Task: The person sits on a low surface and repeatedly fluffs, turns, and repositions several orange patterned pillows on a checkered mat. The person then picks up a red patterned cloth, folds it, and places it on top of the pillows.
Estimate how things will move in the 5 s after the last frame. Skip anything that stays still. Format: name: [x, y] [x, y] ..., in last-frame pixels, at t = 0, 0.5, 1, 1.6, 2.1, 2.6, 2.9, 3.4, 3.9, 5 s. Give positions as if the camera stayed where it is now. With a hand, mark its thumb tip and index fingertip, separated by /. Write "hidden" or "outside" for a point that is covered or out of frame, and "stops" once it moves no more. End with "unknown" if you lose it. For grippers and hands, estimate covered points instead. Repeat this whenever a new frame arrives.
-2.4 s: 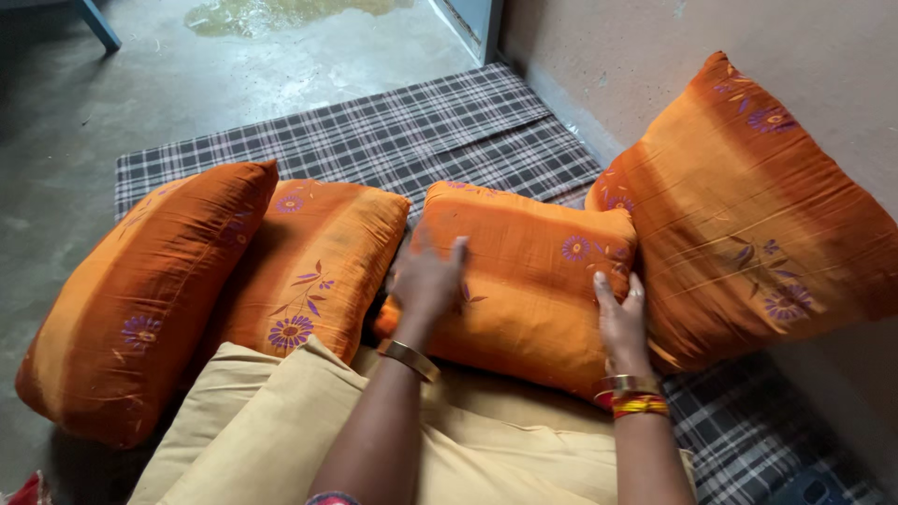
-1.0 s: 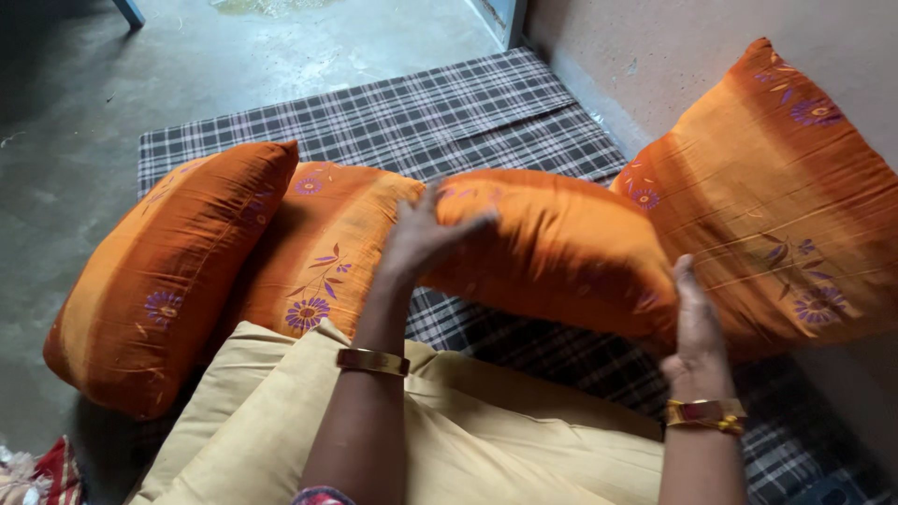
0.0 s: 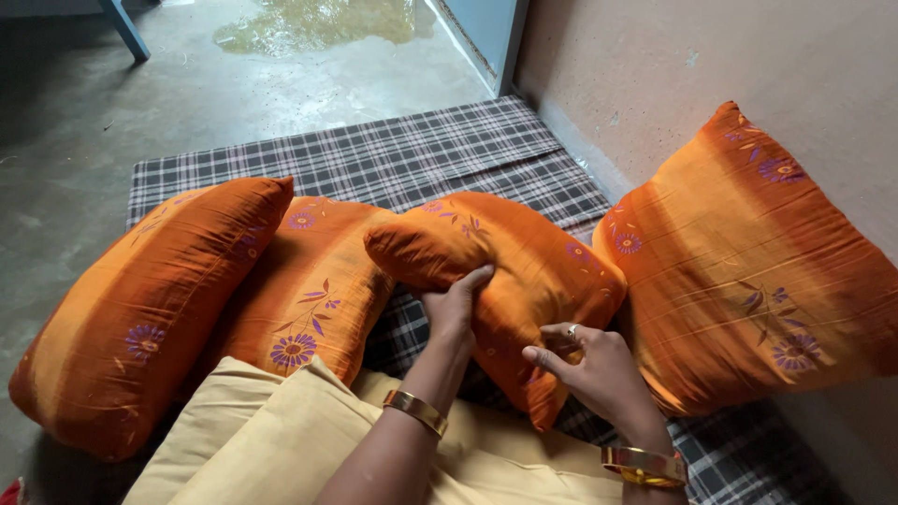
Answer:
orange striped floral pillow: [508, 288] [536, 288] [562, 314] [559, 303] [522, 282] [495, 287] [503, 294] [523, 321] [538, 330] [529, 325]
left hand: [485, 265]/[441, 263] [510, 269]/[488, 235] [574, 270]/[541, 221] [626, 312]/[554, 224] [513, 240]/[467, 203] [459, 235]/[407, 229] [456, 245]/[416, 251] [551, 296]/[531, 248] [533, 288]/[500, 244] [482, 260]/[439, 249]
right hand: [527, 354]/[546, 332] [628, 291]/[620, 289] [612, 305]/[609, 277] [621, 299]/[609, 266] [611, 299]/[663, 269] [499, 329]/[523, 272] [604, 305]/[586, 287] [590, 314]/[615, 291] [615, 313]/[617, 307] [611, 302]/[605, 308]

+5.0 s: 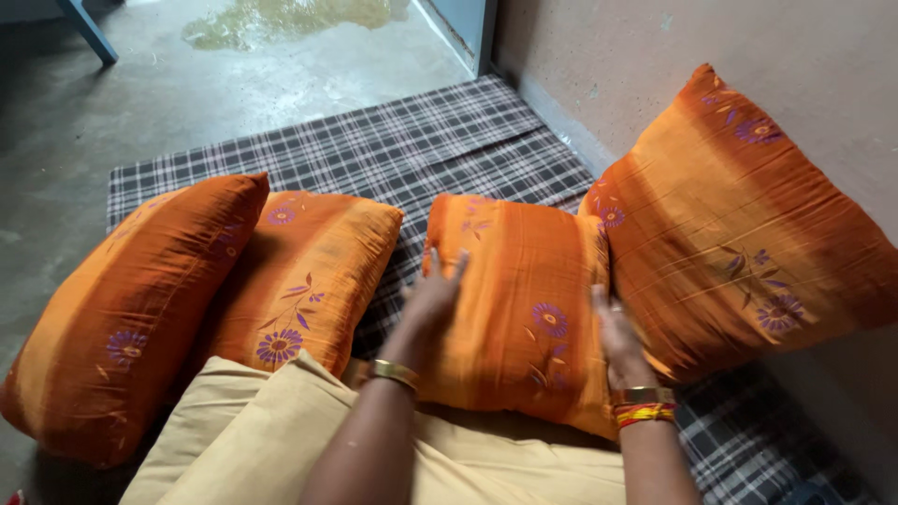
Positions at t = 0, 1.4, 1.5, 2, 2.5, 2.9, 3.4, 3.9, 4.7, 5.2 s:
orange striped floral pillow: [516, 309] [506, 260] [506, 266] [540, 247] [546, 283] [551, 289] [550, 285] [550, 289] [559, 283] [583, 264]
left hand: [465, 248]/[423, 240] [380, 248]/[412, 254] [416, 241]/[409, 261] [453, 209]/[440, 227] [451, 199]/[460, 210] [435, 209]/[438, 209] [549, 242]/[536, 201] [558, 243]/[543, 207] [423, 210]/[402, 205] [419, 210]/[473, 221]
right hand: [596, 281]/[593, 286] [626, 289]/[581, 301] [592, 289]/[568, 277] [650, 274]/[635, 280] [661, 266]/[664, 243] [672, 275]/[668, 260] [591, 271]/[623, 226] [590, 265]/[613, 228] [617, 274]/[622, 238] [713, 271]/[710, 249]

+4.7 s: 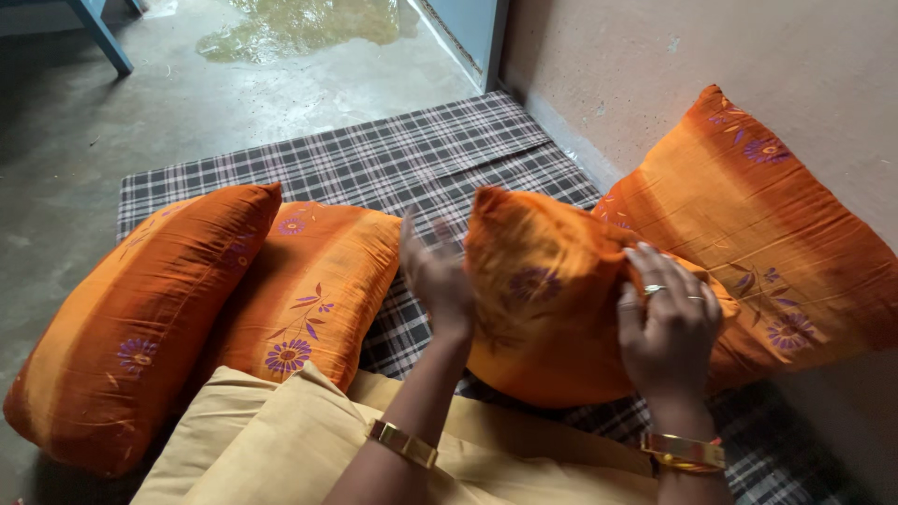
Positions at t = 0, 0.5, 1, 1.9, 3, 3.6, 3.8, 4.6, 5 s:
orange striped floral pillow: [568, 295] [593, 276] [527, 322] [526, 317] [559, 286] [573, 274] [552, 283] [529, 333] [522, 330]
left hand: [434, 219]/[413, 213] [431, 219]/[484, 231] [502, 260]/[446, 225] [482, 250]/[435, 256] [437, 214]/[459, 216] [466, 212]/[457, 201] [445, 197]/[437, 206] [479, 292]/[452, 228] [527, 280]/[509, 234]
right hand: [627, 288]/[632, 252] [723, 287]/[719, 265] [627, 312]/[629, 336] [624, 295]/[613, 301] [699, 292]/[655, 264] [689, 287]/[710, 267] [690, 282]/[688, 272] [612, 304]/[636, 269] [585, 304]/[611, 265]

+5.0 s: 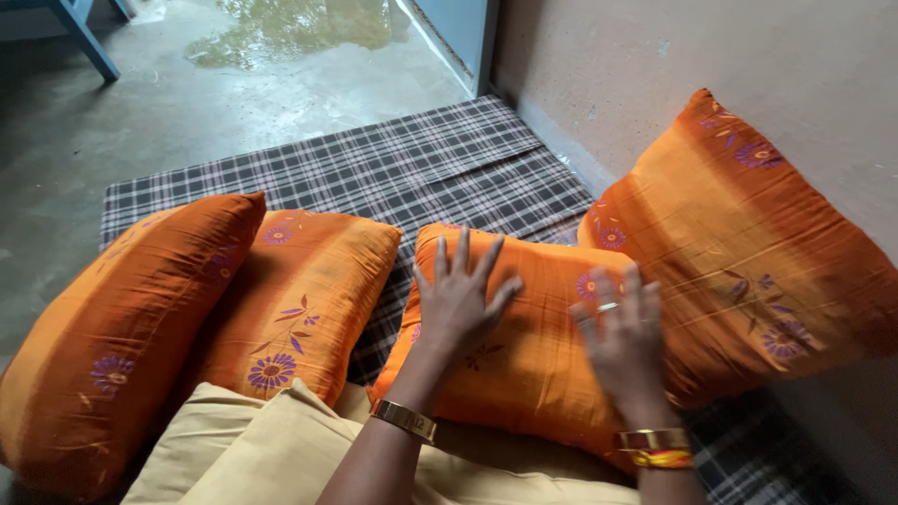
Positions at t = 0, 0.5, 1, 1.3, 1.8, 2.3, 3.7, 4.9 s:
orange striped floral pillow: [516, 334] [509, 333] [540, 280] [552, 286] [553, 294] [519, 299] [518, 341] [510, 329]
left hand: [521, 283]/[501, 237] [522, 285]/[509, 247] [419, 213]/[416, 216] [411, 201]/[426, 209] [437, 198]/[437, 209] [451, 246]/[403, 253] [544, 272]/[521, 215] [442, 235]/[415, 241]
right hand: [580, 306]/[605, 266] [564, 306]/[580, 270] [674, 277]/[669, 262] [707, 292]/[677, 261] [719, 278]/[701, 291] [619, 293]/[631, 305] [583, 295]/[614, 268] [624, 296]/[596, 294]

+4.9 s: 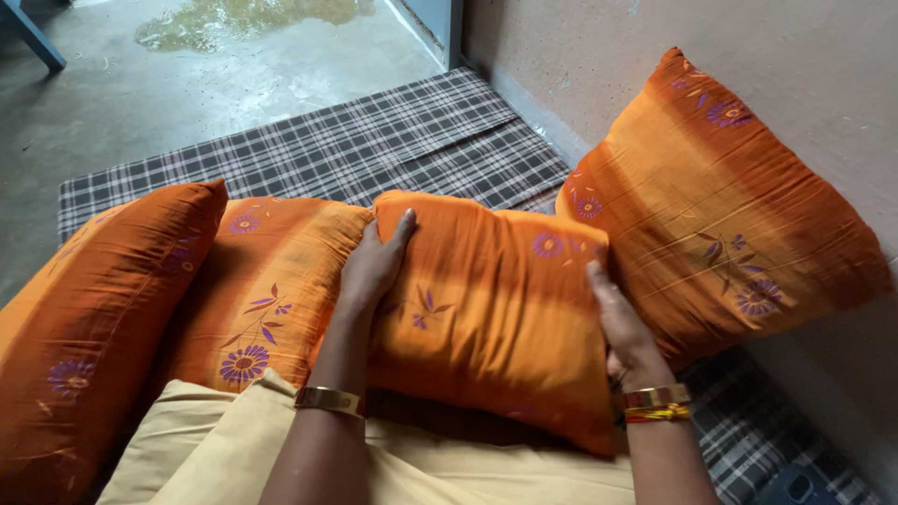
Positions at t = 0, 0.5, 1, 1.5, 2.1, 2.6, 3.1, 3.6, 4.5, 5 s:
orange striped floral pillow: [488, 311] [473, 316] [475, 317] [477, 333] [479, 319] [463, 306] [491, 273] [514, 282] [481, 336] [490, 311]
left hand: [411, 219]/[385, 227] [421, 236]/[375, 230] [435, 240]/[390, 228] [454, 258]/[413, 245] [484, 261]/[447, 233] [420, 270]/[378, 242] [353, 230]/[389, 232] [368, 235]/[383, 209] [400, 262]/[377, 273] [452, 248]/[388, 197]
right hand: [599, 270]/[573, 270] [559, 308]/[560, 295] [580, 285]/[589, 288] [503, 331]/[522, 287] [556, 315]/[592, 289] [577, 285]/[599, 290] [619, 279]/[607, 285] [719, 320]/[688, 273] [566, 298]/[550, 295] [590, 289]/[627, 266]

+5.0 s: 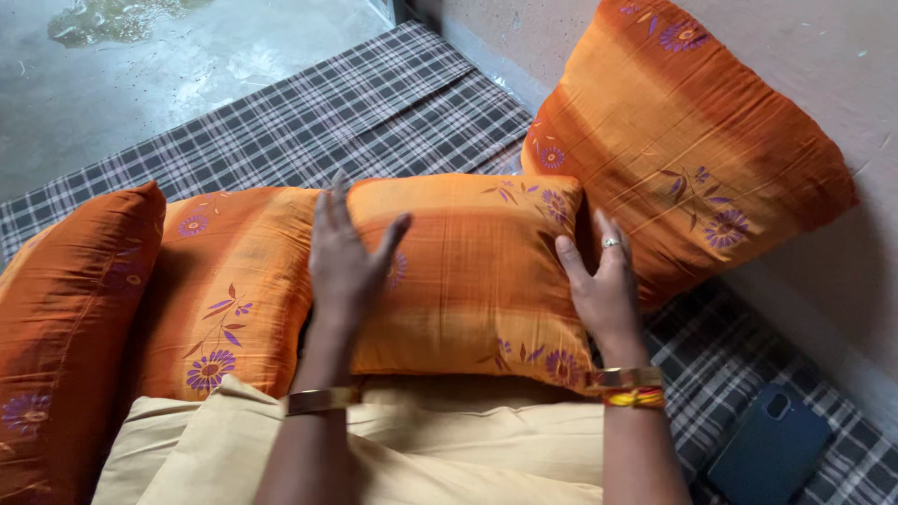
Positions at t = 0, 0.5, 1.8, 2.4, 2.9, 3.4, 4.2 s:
orange striped floral pillow: [460, 278] [463, 279] [481, 239] [461, 259] [460, 261] [459, 269] [473, 259]
left hand: [411, 217]/[335, 173] [478, 273]/[462, 217] [356, 189]/[358, 181] [565, 283]/[528, 187] [527, 254]/[453, 165] [429, 209]/[378, 165] [368, 195]/[346, 212]
right hand: [561, 241]/[598, 212] [553, 245]/[569, 233] [596, 225]/[602, 200] [615, 222]/[659, 194] [624, 221]/[654, 197] [623, 236]/[652, 215] [572, 256]/[564, 224]

